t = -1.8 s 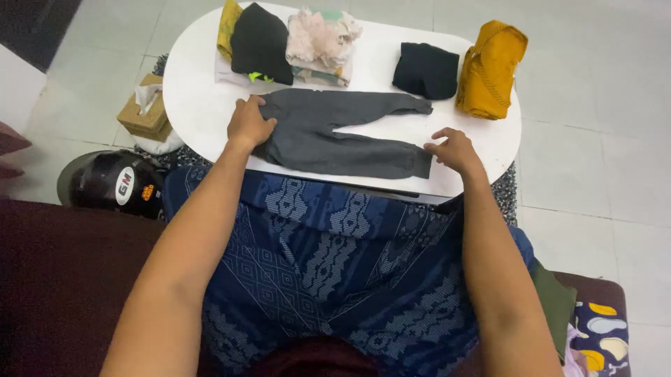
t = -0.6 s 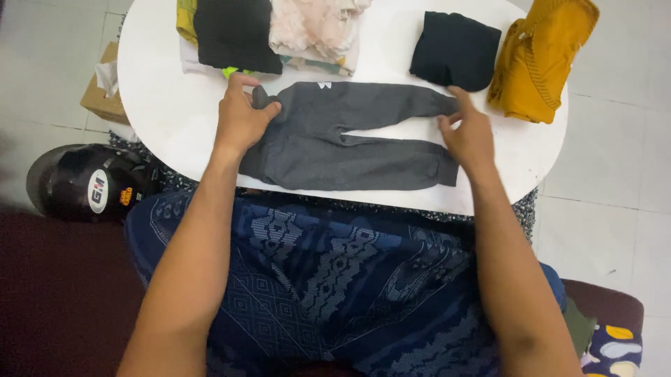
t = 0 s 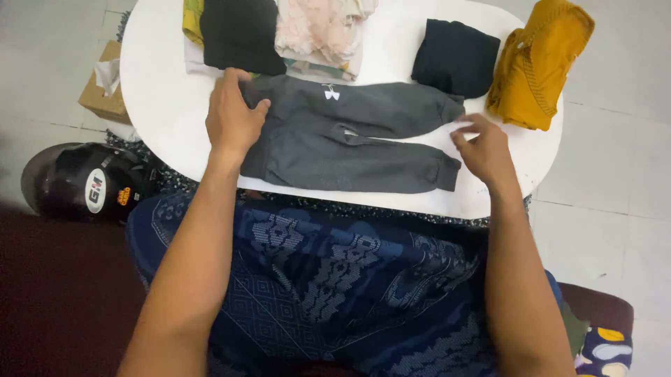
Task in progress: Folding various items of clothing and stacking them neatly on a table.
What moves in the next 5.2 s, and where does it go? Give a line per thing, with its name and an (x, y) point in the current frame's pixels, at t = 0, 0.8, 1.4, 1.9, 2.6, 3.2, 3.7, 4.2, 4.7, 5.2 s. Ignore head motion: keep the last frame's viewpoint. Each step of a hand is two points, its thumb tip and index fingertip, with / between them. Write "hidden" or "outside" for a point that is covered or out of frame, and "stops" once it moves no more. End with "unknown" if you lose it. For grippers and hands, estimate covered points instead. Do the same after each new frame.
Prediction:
gray sweatpants with white logo: (341, 138) (345, 138) (349, 138) (351, 142) (354, 155) (350, 148) stops
left hand: (266, 101)/(249, 81) (331, 177)/(325, 158) (333, 166)/(332, 136) (290, 104)/(283, 99) (276, 113)/(271, 108) (274, 110)/(272, 99) (268, 106)/(259, 101) (264, 118)/(255, 105) (274, 121)/(257, 105) (268, 118)/(254, 101)
right hand: (454, 134)/(455, 122) (420, 197)/(428, 184) (434, 136)/(437, 134) (449, 118)/(456, 114) (429, 144)/(435, 137) (456, 129)/(459, 115) (465, 131)/(465, 117) (445, 180)/(445, 163) (438, 166)/(439, 156) (431, 153)/(432, 136)

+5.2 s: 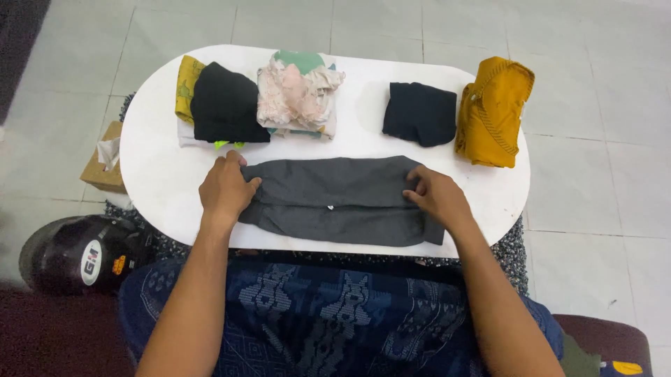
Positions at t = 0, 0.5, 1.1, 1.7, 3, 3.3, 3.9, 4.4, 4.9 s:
gray sweatpants with white logo: (338, 200) (336, 203) (332, 191) (341, 185) (335, 190) (331, 192) (339, 191) stops
left hand: (254, 179)/(240, 165) (286, 226)/(285, 218) (256, 212)/(259, 209) (257, 176)/(257, 177) (260, 176)/(246, 178) (254, 162)/(243, 165) (309, 197)/(305, 191) stops
right hand: (409, 196)/(409, 181) (416, 245)/(414, 232) (427, 215)/(428, 206) (424, 196)/(425, 193) (411, 195)/(414, 185) (410, 195)/(414, 184) (415, 197)/(438, 182) (413, 197)/(432, 190) (418, 187)/(433, 178)

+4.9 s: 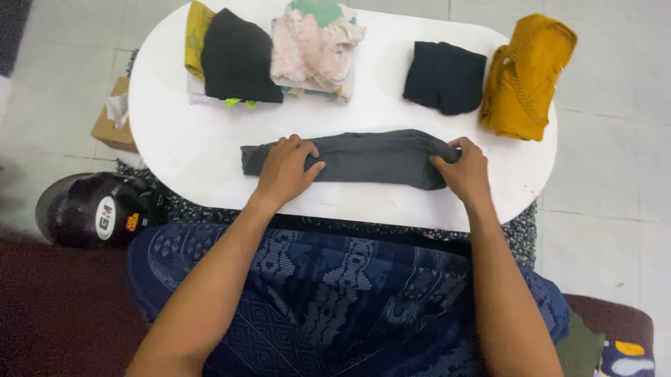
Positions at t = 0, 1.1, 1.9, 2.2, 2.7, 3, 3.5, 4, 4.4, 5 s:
gray sweatpants with white logo: (354, 157) (362, 160) (358, 154) (360, 154) (351, 158) (348, 161) (356, 157) (335, 153) (335, 161) (366, 170)
left hand: (320, 164)/(315, 158) (323, 168)/(319, 160) (359, 177)/(358, 163) (361, 175)/(365, 161) (349, 142)/(359, 146) (343, 152)/(337, 155) (349, 151)/(353, 153) (334, 148)/(312, 148) (320, 142)/(320, 140) (353, 160)/(334, 176)
right hand: (435, 156)/(451, 148) (455, 159)/(466, 150) (418, 161)/(411, 145) (405, 165)/(427, 159) (371, 159)/(363, 153) (372, 159)/(380, 149) (363, 163)/(383, 161) (351, 170)/(339, 154) (350, 171)/(342, 162) (388, 140)/(389, 157)

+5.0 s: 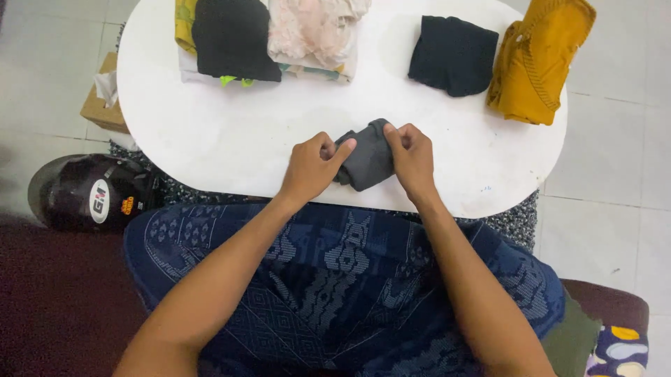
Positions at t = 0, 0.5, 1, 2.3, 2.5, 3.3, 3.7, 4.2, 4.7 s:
gray sweatpants with white logo: (367, 155) (375, 149) (367, 144) (371, 148) (374, 147) (414, 121) (473, 32) (475, 35) (476, 49)
left hand: (355, 144)/(334, 161) (357, 165)/(353, 141) (345, 148)/(342, 138) (367, 141)/(347, 144) (397, 142)/(368, 136) (433, 133)/(404, 111) (375, 118)/(363, 100) (338, 92)/(338, 92) (255, 58)/(201, 24)
right hand: (390, 124)/(391, 142) (414, 121)/(406, 136) (380, 133)/(374, 126) (393, 129)/(396, 130) (397, 130)/(387, 133) (432, 116)/(432, 113) (495, 19)/(505, 17) (448, 26)/(455, 7) (456, 78)/(455, 67)

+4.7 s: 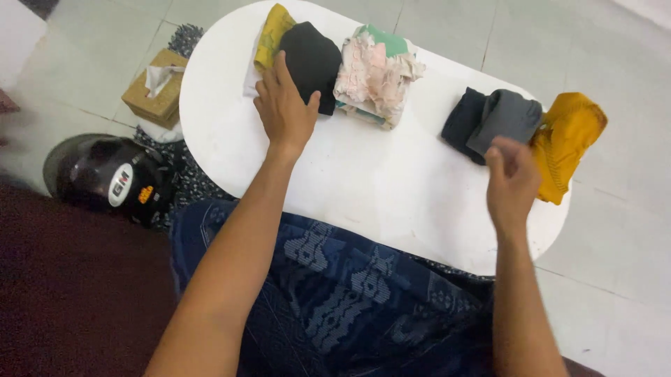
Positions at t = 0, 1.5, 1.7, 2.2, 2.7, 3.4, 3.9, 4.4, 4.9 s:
black pants with neon green drawstring: (310, 65) (390, 189) (395, 192) (429, 198) (431, 190) (414, 192) (428, 200) (421, 200) (422, 192)
left hand: (317, 92)/(281, 54) (400, 209)/(387, 151) (370, 183)/(371, 146) (407, 222)/(383, 184) (411, 197)/(383, 144) (353, 192)/(363, 170) (379, 193)/(362, 196) (352, 186)/(351, 172) (333, 139)/(327, 134)
right hand: (494, 151)/(494, 142) (408, 192)/(409, 175) (437, 191)/(435, 178) (469, 185)/(479, 181) (404, 203)/(400, 174) (449, 223)/(460, 228) (476, 191)/(484, 195) (427, 185)/(428, 187) (367, 177)/(367, 164)

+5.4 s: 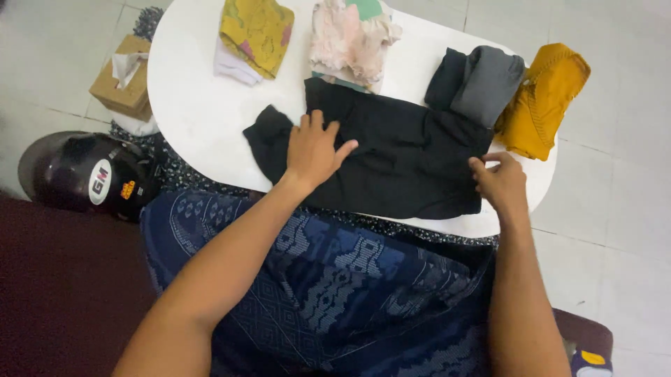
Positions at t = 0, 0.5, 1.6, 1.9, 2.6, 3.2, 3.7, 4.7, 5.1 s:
black pants with neon green drawstring: (383, 157) (387, 158) (379, 156) (385, 157) (376, 160) (378, 161) (380, 148) (382, 140) (368, 140)
left hand: (354, 143)/(334, 127) (315, 109)/(311, 107) (290, 105)/(278, 87) (262, 86)/(261, 83) (259, 120)/(239, 107) (268, 133)/(244, 116) (236, 97)/(245, 107) (270, 106)/(257, 103) (255, 107)/(243, 99)
right hand: (471, 160)/(484, 158) (495, 175)/(502, 179) (492, 149)/(497, 141) (513, 144)/(521, 139) (496, 164)/(517, 148) (482, 206)/(479, 195) (503, 169)/(506, 165) (472, 171)/(473, 176) (459, 163)/(461, 152)

